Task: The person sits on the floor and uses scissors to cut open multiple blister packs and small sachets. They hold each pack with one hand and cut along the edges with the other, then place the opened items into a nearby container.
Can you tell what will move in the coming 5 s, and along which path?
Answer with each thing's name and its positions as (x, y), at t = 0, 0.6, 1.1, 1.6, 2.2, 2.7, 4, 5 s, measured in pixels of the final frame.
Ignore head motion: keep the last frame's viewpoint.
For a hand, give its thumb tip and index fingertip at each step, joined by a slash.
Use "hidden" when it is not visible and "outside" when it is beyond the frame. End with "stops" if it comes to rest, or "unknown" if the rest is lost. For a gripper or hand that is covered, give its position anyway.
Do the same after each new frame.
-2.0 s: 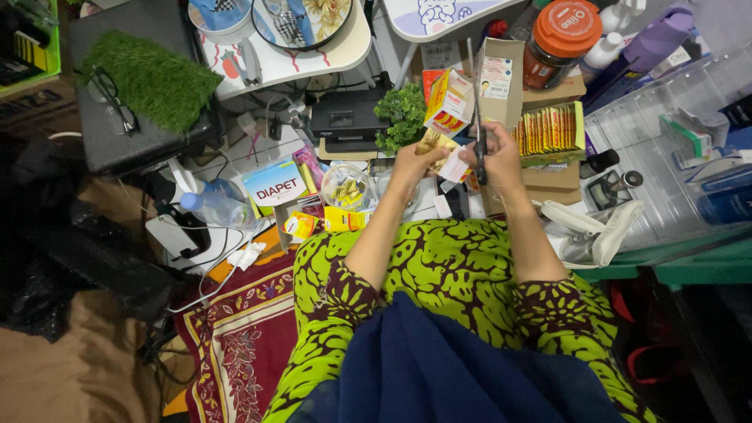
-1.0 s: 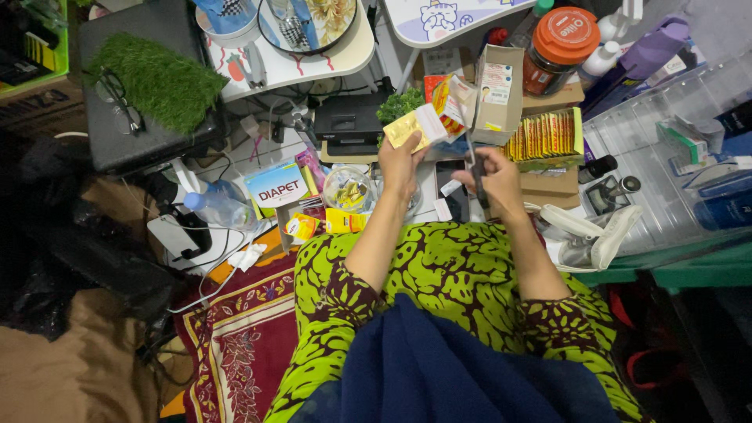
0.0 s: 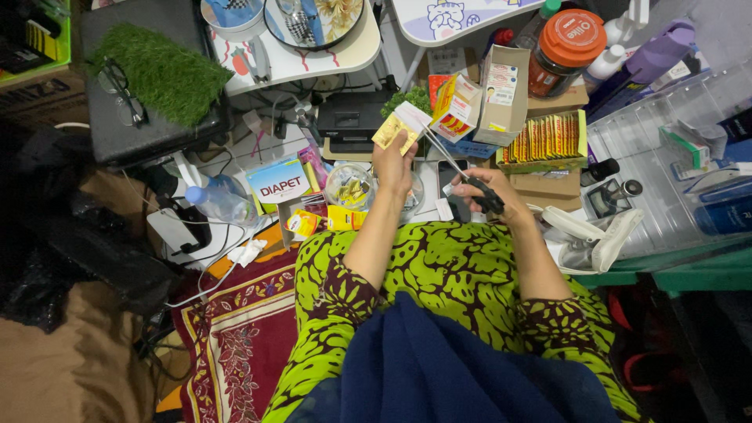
gold foil blister pack: (398, 130) (398, 132) (410, 140) (413, 142) (414, 142) (413, 142) (421, 146) (427, 154)
left hand: (403, 132)/(397, 124) (402, 134)/(394, 127) (416, 142)/(409, 135) (421, 143)/(411, 137) (422, 144)/(412, 138) (422, 143)/(412, 137) (431, 148)/(420, 137) (438, 158)/(431, 144)

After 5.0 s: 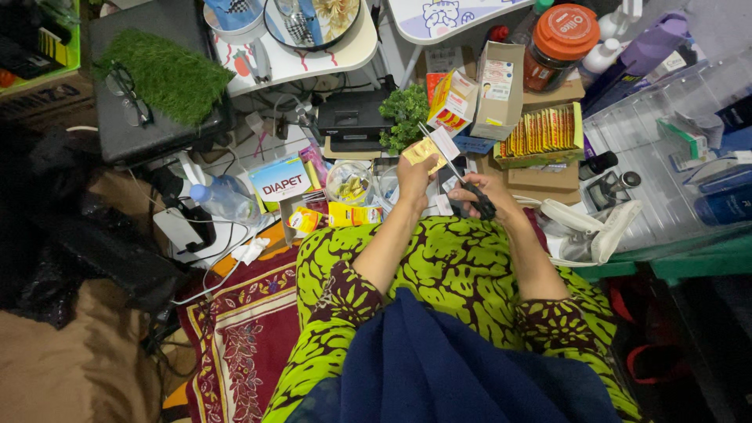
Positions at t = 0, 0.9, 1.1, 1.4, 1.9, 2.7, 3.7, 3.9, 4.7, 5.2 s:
black-handled scissors: (457, 175) (467, 147) (463, 142) (438, 158) (417, 179) (399, 186) (397, 187) (394, 190) (395, 191) (408, 161)
gold foil blister pack: (425, 153) (439, 163) (432, 159) (396, 142) (375, 138) (376, 149) (376, 152) (372, 158) (369, 163) (380, 165)
left hand: (436, 156)/(429, 143) (436, 162)/(432, 157) (425, 163)/(428, 158) (393, 153)/(390, 145) (373, 150)/(360, 145) (375, 160)/(363, 152) (375, 158)/(362, 149) (333, 143)/(369, 136) (325, 151)/(369, 136) (364, 155)/(374, 137)
right hand: (452, 194)/(456, 192) (450, 169)/(456, 157) (448, 162)/(453, 151) (430, 175)/(432, 168) (412, 201)/(413, 192) (394, 206)/(395, 202) (391, 207)/(394, 202) (389, 212)/(394, 207) (391, 214)/(395, 209) (397, 184)/(403, 168)

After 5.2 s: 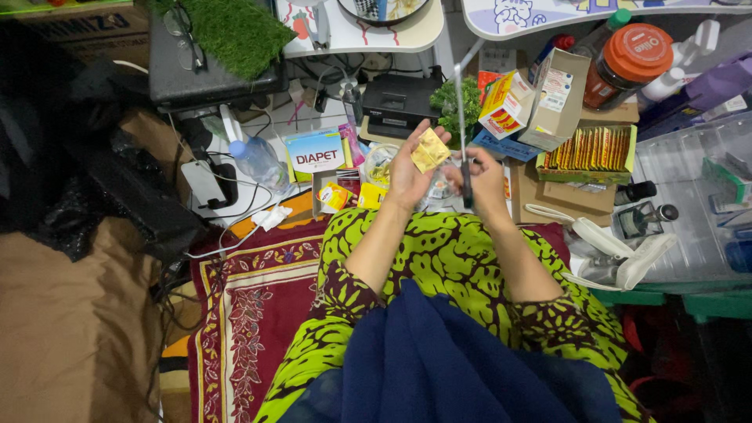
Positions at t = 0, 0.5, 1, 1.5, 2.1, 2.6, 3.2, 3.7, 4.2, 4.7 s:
black-handled scissors: (463, 150) (470, 134) (447, 165) (418, 193) (407, 193) (406, 192) (408, 192) (410, 191) (409, 189) (417, 185)
gold foil blister pack: (429, 150) (442, 154) (413, 148) (394, 154) (389, 159) (388, 160) (389, 160) (392, 159) (382, 162) (387, 166)
left hand: (416, 137)/(428, 122) (426, 148)/(435, 140) (406, 152)/(397, 147) (388, 157)/(383, 155) (382, 164)/(374, 163) (382, 166)/(375, 164) (383, 165)/(377, 163) (386, 164)/(381, 161) (384, 162)/(379, 160) (377, 155)/(385, 151)
right hand: (447, 170)/(455, 156) (455, 158)/(461, 144) (437, 183)/(442, 184) (412, 207)/(415, 209) (401, 207)/(406, 210) (399, 207)/(405, 209) (400, 206)/(405, 208) (402, 205)/(407, 206) (403, 201)/(407, 202) (409, 197)/(414, 198)

